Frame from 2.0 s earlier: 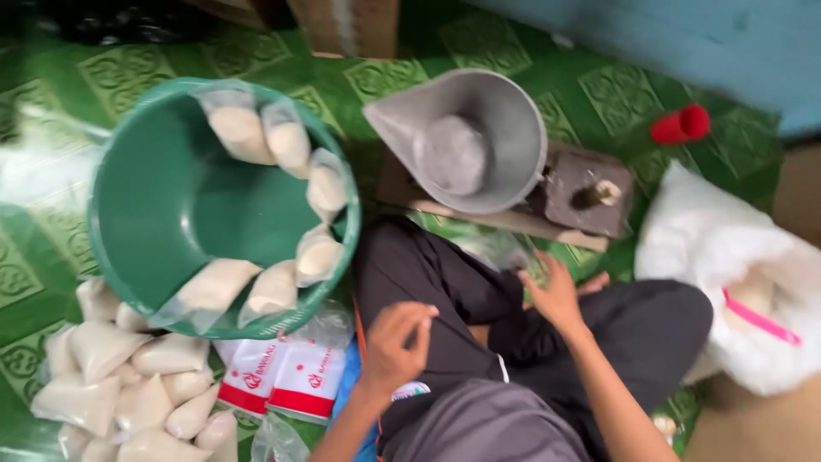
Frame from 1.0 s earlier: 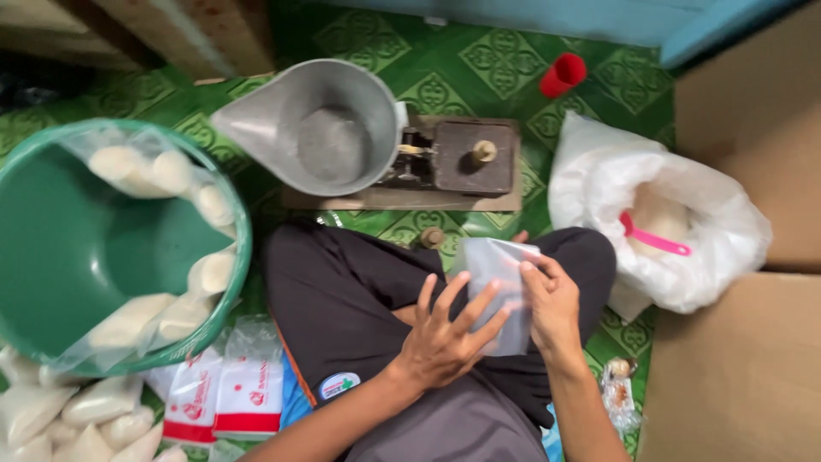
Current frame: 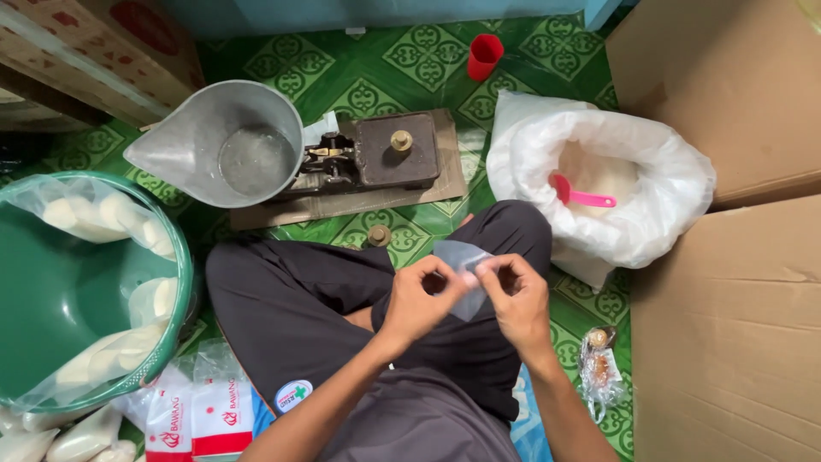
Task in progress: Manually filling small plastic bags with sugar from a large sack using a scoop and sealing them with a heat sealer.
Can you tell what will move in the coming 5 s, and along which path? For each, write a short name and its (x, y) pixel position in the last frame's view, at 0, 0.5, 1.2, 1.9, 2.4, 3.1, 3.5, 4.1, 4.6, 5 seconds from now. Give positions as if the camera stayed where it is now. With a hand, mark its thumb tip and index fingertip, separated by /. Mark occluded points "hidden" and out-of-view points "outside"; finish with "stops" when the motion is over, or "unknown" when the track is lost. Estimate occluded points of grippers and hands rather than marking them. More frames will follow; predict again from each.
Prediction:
small clear plastic bag: (462, 276) (497, 272) (512, 224) (506, 200) (515, 194) (520, 200) (517, 199) (528, 196) (577, 184) (592, 170)
pink plastic scoop: (579, 196) (579, 196) (588, 194) (578, 176) (623, 198) (654, 189) (632, 186) (675, 191) (594, 177) (583, 188)
left hand: (468, 283)/(454, 289) (492, 272)/(504, 277) (529, 232)/(547, 227) (542, 194)/(553, 178) (583, 192)/(572, 164) (596, 202)/(589, 165) (585, 211)/(586, 171) (586, 217)/(588, 167) (587, 209)/(590, 150) (604, 193)/(606, 146)
right hand: (478, 269)/(481, 271) (535, 271)/(528, 266) (595, 196)/(592, 190) (598, 201)/(585, 177) (648, 208)/(649, 204) (692, 186)/(694, 187) (643, 178)/(648, 181) (704, 190)/(715, 190) (610, 188)/(605, 179) (601, 193)/(595, 190)

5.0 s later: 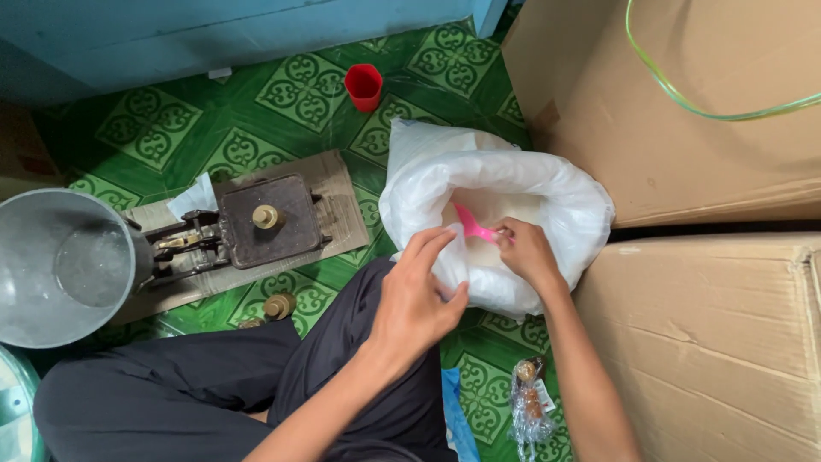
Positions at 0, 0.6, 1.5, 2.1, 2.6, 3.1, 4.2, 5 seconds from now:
small clear plastic bag: (449, 262) (424, 257) (422, 262) (417, 263) (416, 261) (451, 270) (490, 233) (485, 245)
pink plastic scoop: (482, 231) (567, 232) (569, 236) (523, 235) (527, 250) (519, 221) (569, 231) (530, 238)
left hand: (462, 292)/(456, 236) (497, 256)/(486, 206) (496, 249)/(485, 207) (478, 263)/(479, 219) (471, 285)/(470, 229) (455, 258)/(457, 252) (480, 244)/(487, 210) (479, 251)/(489, 217)
right hand: (498, 239)/(494, 233) (604, 237)/(606, 237) (608, 232)/(615, 226) (535, 233)/(547, 242) (551, 248)/(560, 254) (528, 231)/(526, 224) (599, 236)/(602, 237) (552, 238)/(555, 225)

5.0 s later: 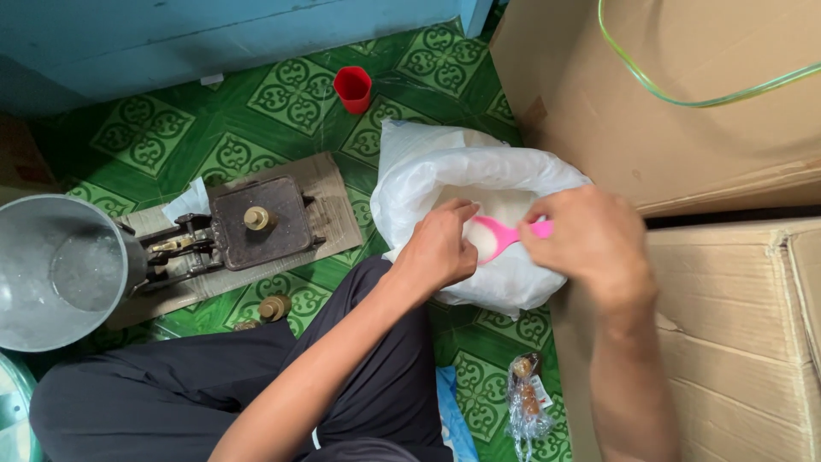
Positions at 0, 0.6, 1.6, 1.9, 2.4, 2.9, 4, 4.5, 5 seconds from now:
small clear plastic bag: (468, 241) (432, 248) (137, 319) (29, 427) outside outside (79, 297) (62, 290) (62, 290)
pink plastic scoop: (512, 234) (556, 252) (504, 249) stops
left hand: (461, 247)/(472, 214) (408, 274)/(425, 227) (63, 372)/(85, 325) outside outside outside (36, 330)/(33, 285) outside (235, 411)/(229, 396)
right hand: (534, 233)/(538, 220) (587, 255)/(591, 256) (154, 274)/(149, 274) (38, 380)/(32, 357) outside outside (90, 290)/(73, 267) (267, 244)/(285, 254) (514, 255)/(524, 247)

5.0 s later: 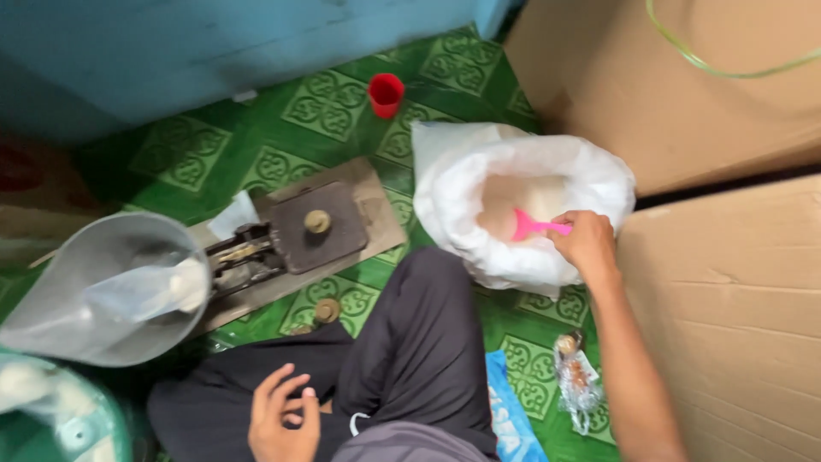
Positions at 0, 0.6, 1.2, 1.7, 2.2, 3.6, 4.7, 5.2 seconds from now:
pink plastic scoop: (539, 226) (555, 205) (527, 206) (558, 224) (554, 228) (526, 214) (192, 297) (111, 339)
left hand: (310, 398)/(304, 384) (339, 385)/(341, 373) (344, 383)/(344, 373) (340, 390)/(340, 379) (341, 391)/(342, 378) (246, 372)/(240, 357) (131, 341)/(94, 331) (131, 339)/(97, 326)
right hand: (552, 235)/(559, 227) (564, 213)/(566, 204) (540, 209)/(536, 206) (602, 238)/(596, 227) (606, 247)/(591, 240) (582, 241)/(600, 222) (224, 287)/(241, 268) (111, 357)/(98, 341)

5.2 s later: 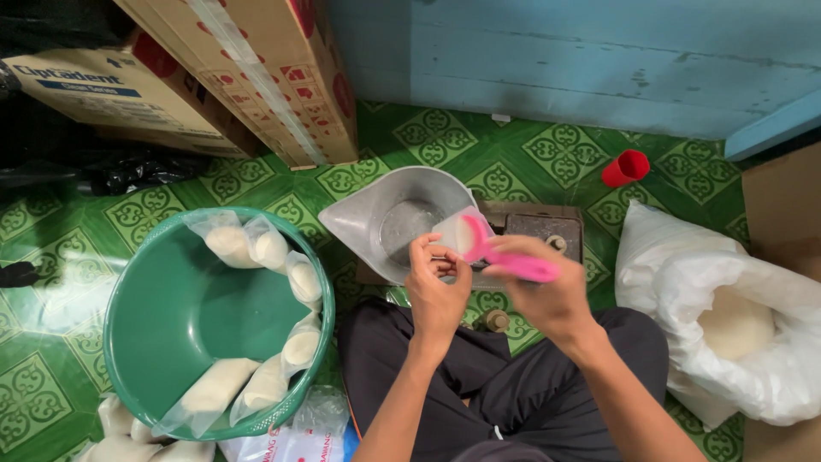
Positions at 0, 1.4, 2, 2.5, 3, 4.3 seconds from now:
small clear plastic bag: (455, 235) (478, 227) stops
pink plastic scoop: (498, 257) (801, 339) (753, 335) (752, 334) (770, 352) outside
left hand: (460, 261)/(441, 239) (567, 369)/(564, 352) (557, 372)/(552, 355) (543, 373)/(542, 359) (542, 372)/(542, 356) (535, 354)/(532, 336)
right hand: (484, 268)/(493, 254) (806, 356)/(810, 348) (782, 346)/(766, 340) (779, 343)/(767, 337) outside/(806, 377) outside

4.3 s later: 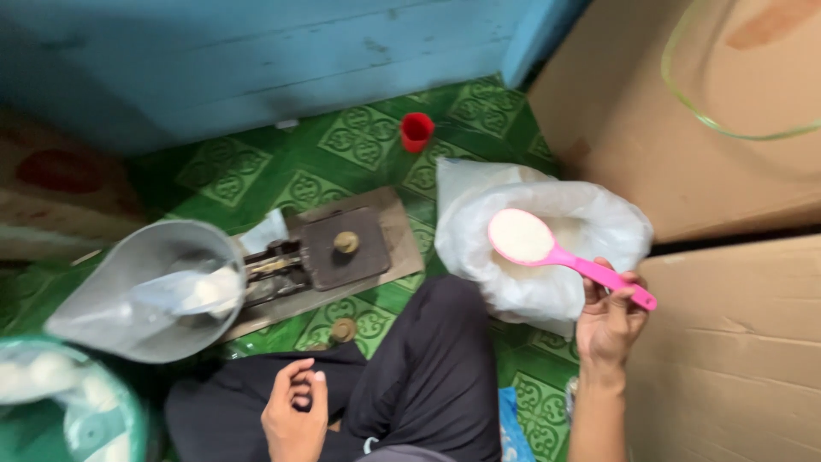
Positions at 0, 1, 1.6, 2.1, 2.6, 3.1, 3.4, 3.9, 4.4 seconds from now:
small clear plastic bag: (190, 291) (184, 305) (183, 307) (194, 301) (201, 291) stops
pink plastic scoop: (567, 259) (281, 306) (207, 312) (155, 355) (327, 282) (600, 273) (552, 233) (547, 248) (548, 245)
left hand: (320, 380)/(311, 364) (165, 338)/(115, 324) (165, 348)/(133, 331) (170, 342)/(135, 323) (153, 355)/(124, 339) (341, 370)/(324, 353) (405, 363)/(395, 344) (396, 365)/(383, 346) (381, 371)/(368, 354)
right hand: (621, 290)/(625, 275) (331, 309)/(336, 284) (229, 308)/(252, 287) (159, 379)/(148, 373) (374, 309)/(388, 278) (616, 283)/(619, 275) (557, 238)/(557, 235) (562, 246)/(558, 242) (563, 238)/(557, 238)

